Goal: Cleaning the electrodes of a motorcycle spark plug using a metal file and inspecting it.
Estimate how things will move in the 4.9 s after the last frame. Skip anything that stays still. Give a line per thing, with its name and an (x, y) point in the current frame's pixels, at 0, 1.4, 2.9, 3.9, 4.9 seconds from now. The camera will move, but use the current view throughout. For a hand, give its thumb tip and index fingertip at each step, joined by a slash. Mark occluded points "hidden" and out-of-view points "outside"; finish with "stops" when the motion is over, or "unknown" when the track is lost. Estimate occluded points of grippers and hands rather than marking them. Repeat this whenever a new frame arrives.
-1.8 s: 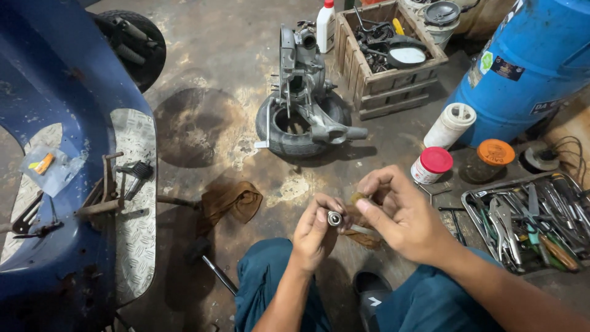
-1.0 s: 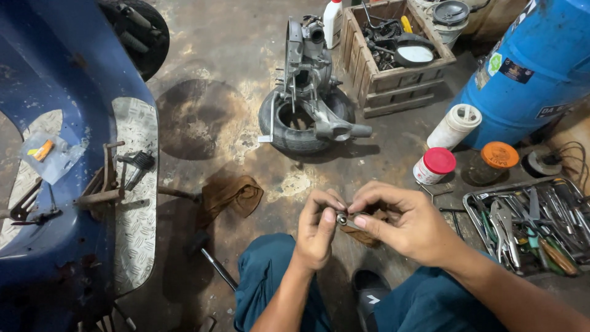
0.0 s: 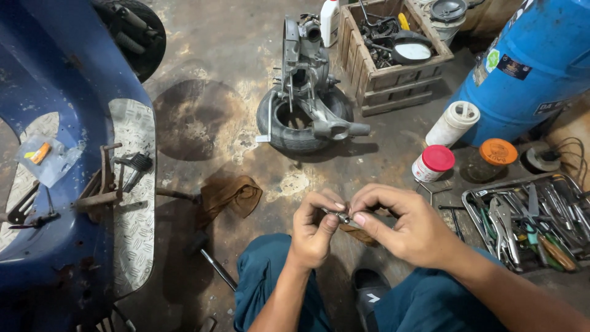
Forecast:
flat grey abrasive strip (file): (356, 222) (357, 248) hidden (354, 195) (363, 194)
left hand: (334, 215)/(340, 210) (328, 198)/(346, 216) (335, 194)/(352, 214) (322, 199)/(346, 213) (330, 199)/(351, 219)
right hand: (357, 219)/(356, 220) (350, 228)/(354, 227) (363, 207)/(361, 199) (357, 229)/(350, 221) (379, 229)/(355, 214)

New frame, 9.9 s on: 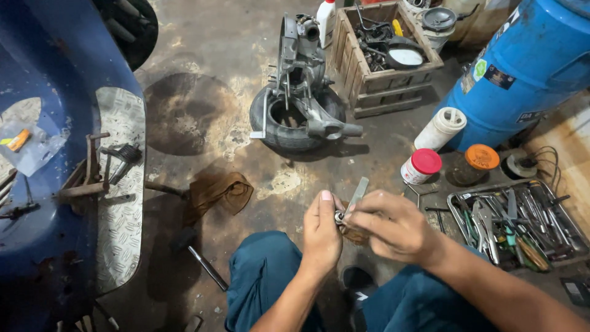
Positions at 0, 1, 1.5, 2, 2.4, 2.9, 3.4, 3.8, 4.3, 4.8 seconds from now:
flat grey abrasive strip (file): (357, 196) (370, 190) (360, 194) (372, 184) (360, 190) (359, 190) (361, 207) (363, 222) (365, 241) (363, 239)
right hand: (369, 227)/(349, 217) (378, 224)/(364, 214) (367, 231)/(352, 219) (375, 217)/(363, 207) (367, 226)/(355, 215) (365, 231)/(352, 220) (379, 205)/(375, 199) (370, 209)/(372, 204) (362, 228)/(357, 219) (358, 225)/(353, 215)

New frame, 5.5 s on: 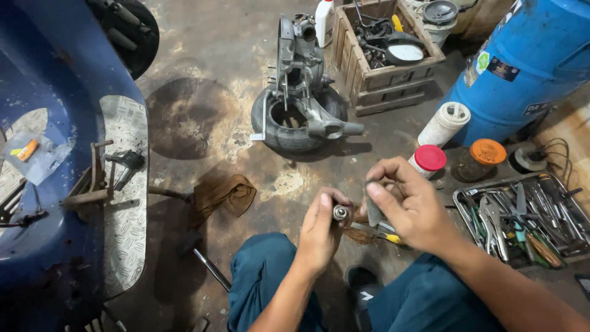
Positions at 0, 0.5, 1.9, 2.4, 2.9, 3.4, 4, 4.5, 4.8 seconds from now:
flat grey abrasive strip (file): (373, 207) hidden (358, 188) (355, 186) (353, 187) (353, 187) (354, 193) (363, 179) (364, 184)
left hand: (325, 197)/(345, 202) (337, 205)/(354, 200) (345, 217)/(341, 204) stops
right hand: (372, 195)/(371, 180) (379, 203)/(370, 178) (365, 211)/(361, 193) (364, 213)/(363, 195) (363, 213)/(361, 199) (361, 213)/(364, 200) (361, 216)/(363, 204) (363, 202)/(362, 185) (367, 209)/(361, 192)

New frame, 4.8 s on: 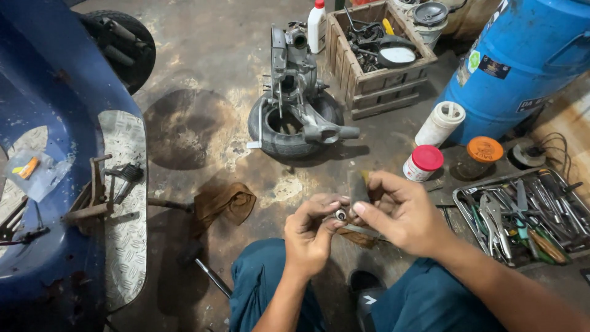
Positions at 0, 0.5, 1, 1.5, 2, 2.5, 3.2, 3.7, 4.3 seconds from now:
flat grey abrasive strip (file): (359, 188) (349, 200) (350, 189) (367, 227) (355, 225) (353, 231) (353, 237) (360, 215) (357, 208)
left hand: (340, 223)/(335, 210) (339, 223)/(337, 211) (340, 222)/(337, 210) (343, 223)/(341, 211) stops
right hand: (362, 213)/(356, 196) (356, 222)/(358, 210) (355, 215)/(359, 203) (378, 222)/(366, 215) (379, 231)/(358, 212) (369, 235)/(357, 222) (368, 235)/(357, 230) (369, 222)/(359, 212) (364, 234)/(358, 217)

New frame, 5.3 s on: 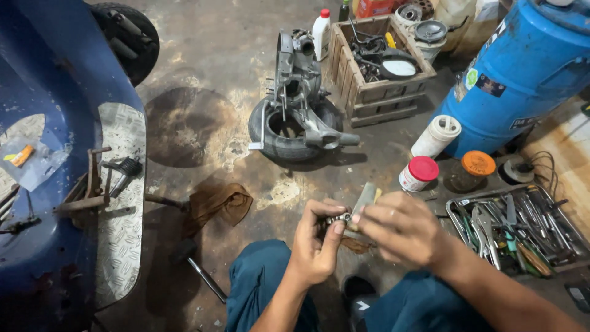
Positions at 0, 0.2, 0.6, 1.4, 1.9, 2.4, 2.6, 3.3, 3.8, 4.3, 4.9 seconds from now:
flat grey abrasive strip (file): (364, 203) (365, 204) (371, 192) (362, 203) (360, 206) (376, 185) (370, 199) (365, 194) (357, 211) (356, 209) (355, 207)
right hand: (369, 236)/(356, 220) (372, 237)/(359, 219) (376, 226)/(365, 209) (371, 233)/(356, 218) (370, 238)/(358, 222) (383, 210)/(370, 194) (384, 220)/(372, 206) (373, 233)/(360, 216) (375, 232)/(361, 212) (366, 221)/(361, 211) (367, 218)/(360, 210)

